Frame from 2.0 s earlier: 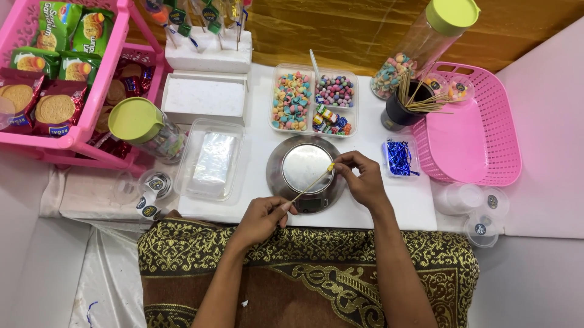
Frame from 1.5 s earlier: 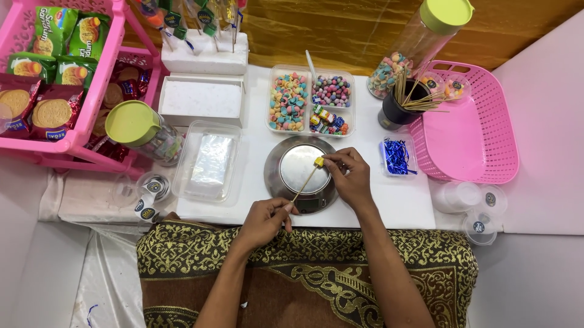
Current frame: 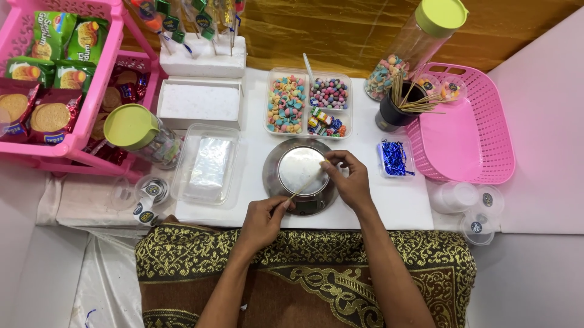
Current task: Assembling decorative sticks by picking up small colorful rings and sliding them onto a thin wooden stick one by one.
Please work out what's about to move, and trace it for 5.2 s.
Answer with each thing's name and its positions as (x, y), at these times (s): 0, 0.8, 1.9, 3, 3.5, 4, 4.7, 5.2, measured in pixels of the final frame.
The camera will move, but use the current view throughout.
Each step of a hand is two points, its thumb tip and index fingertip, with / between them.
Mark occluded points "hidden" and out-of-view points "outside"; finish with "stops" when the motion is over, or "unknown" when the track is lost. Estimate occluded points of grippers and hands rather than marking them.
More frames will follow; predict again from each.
thin wooden stick: (304, 185) (285, 175) (308, 180) (305, 183) (314, 179) stops
yellow candy piece: (324, 163) (381, 149) (334, 158) (326, 161) (347, 152) (343, 153) (339, 156) (331, 158)
left hand: (284, 203)/(294, 208) (257, 195)/(268, 198) (284, 200)/(294, 203) (287, 201)/(297, 203) stops
right hand: (321, 165)/(324, 157) (373, 148)/(373, 141) (341, 157)/(334, 150) (326, 163)/(324, 153) (355, 148)/(349, 142) (350, 152)/(340, 145) (346, 155)/(336, 150) (339, 154)/(334, 151)

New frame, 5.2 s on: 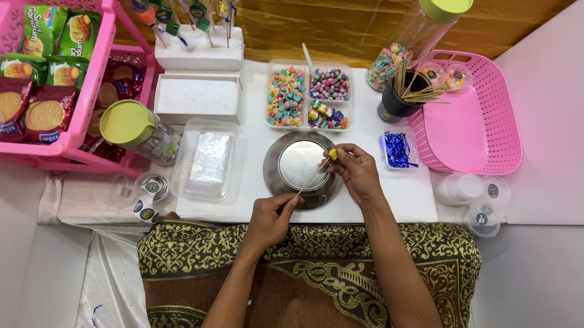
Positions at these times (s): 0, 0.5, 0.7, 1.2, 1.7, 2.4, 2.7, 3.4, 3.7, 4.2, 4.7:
thin wooden stick: (312, 178) (308, 177) (306, 176) (302, 175) (299, 173) (296, 175) (291, 174) stops
yellow candy piece: (333, 154) (327, 156) (324, 154) (309, 163) (308, 164) (302, 170) stops
left hand: (293, 199)/(302, 200) (292, 197)/(301, 200) (291, 197)/(299, 201) (288, 192)/(297, 195) (281, 189)/(284, 187) (278, 187)/(282, 186) (271, 182)/(274, 179) (291, 182)/(275, 170) (293, 185)/(277, 169) (294, 187)/(278, 160) (290, 182)/(277, 160)
right hand: (341, 150)/(336, 147) (332, 152)/(330, 148) (326, 156)/(324, 149) (312, 168)/(310, 157) (309, 170)/(308, 155) (303, 176)/(304, 164) (303, 178)/(304, 159) (333, 157)/(330, 146) (336, 156)/(334, 149) (335, 152)/(343, 135) (344, 127)/(348, 118)

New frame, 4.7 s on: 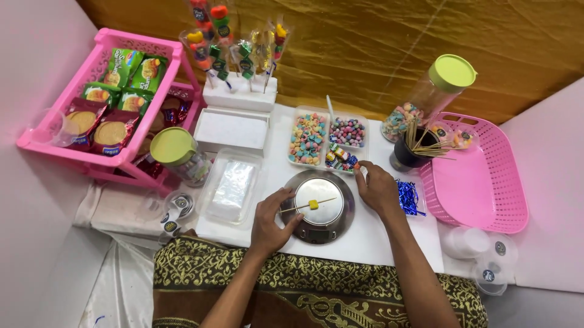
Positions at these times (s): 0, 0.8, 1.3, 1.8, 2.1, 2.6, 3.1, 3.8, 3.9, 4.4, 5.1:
orange candy piece: hidden hidden (345, 182) (334, 197) (335, 195) (334, 193) (332, 194) stops
left hand: (305, 215)/(296, 195) (302, 214)/(295, 196) (297, 213)/(290, 204) (292, 214)/(290, 215) (290, 215)/(289, 216) (295, 222)/(295, 223) stops
right hand: (357, 171)/(361, 164) (351, 170)/(349, 169) (345, 188)/(347, 171) (333, 198)/(336, 190) (336, 197)/(338, 189) (336, 192)/(339, 191) (335, 192)/(337, 192) (335, 194)/(336, 193) (335, 194)/(337, 193) (333, 195)/(334, 194) (328, 198)/(330, 196)

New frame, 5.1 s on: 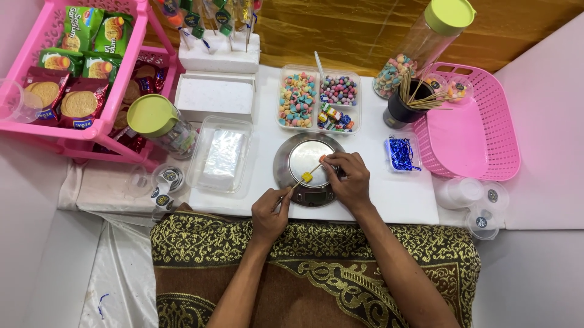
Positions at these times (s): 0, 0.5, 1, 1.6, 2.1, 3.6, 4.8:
orange candy piece: (323, 159) (319, 161) (314, 166) (307, 172) stops
right hand: (324, 162)/(326, 160) (321, 165)/(322, 164) (314, 171)/(315, 169) (307, 177)/(308, 174) (308, 177)/(308, 172) (312, 171)/(310, 168) (345, 139)/(341, 124)

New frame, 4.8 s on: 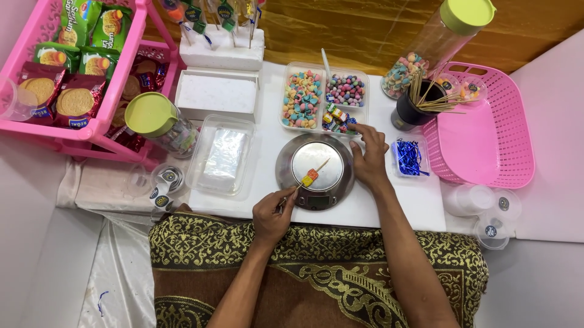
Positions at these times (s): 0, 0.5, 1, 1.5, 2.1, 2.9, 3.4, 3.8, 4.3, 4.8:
green candy piece: hidden (340, 149) (334, 156) (331, 159) (332, 157) (328, 157) stops
right hand: (352, 141)/(348, 126) (343, 153)/(345, 141) (336, 159)/(335, 146) (335, 160)/(332, 154) (340, 156)/(335, 153) (332, 160)/(333, 156) (333, 161)/(331, 155) (333, 161)/(332, 155) (331, 161)/(330, 157) (329, 163)/(328, 158)

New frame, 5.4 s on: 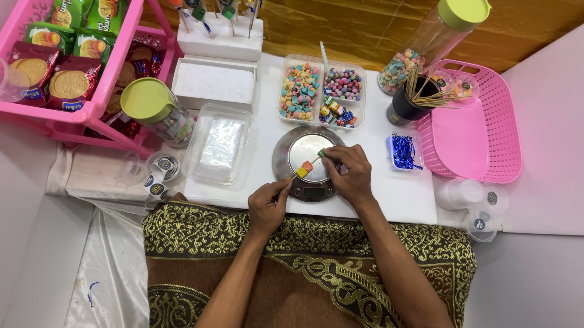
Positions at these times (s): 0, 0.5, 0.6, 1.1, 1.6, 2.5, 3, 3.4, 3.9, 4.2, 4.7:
green candy piece: (321, 153) (320, 154) (320, 155) (319, 155) (317, 158) (311, 161) stops
right hand: (324, 157)/(324, 152) (324, 159)/(323, 154) (324, 160)/(322, 155) (323, 161)/(321, 157) (323, 163)/(320, 153) (316, 168)/(313, 160) (329, 155)/(325, 147) (331, 153)/(325, 146) (351, 137)/(346, 129) (347, 128)/(349, 121) (343, 126)/(343, 122)

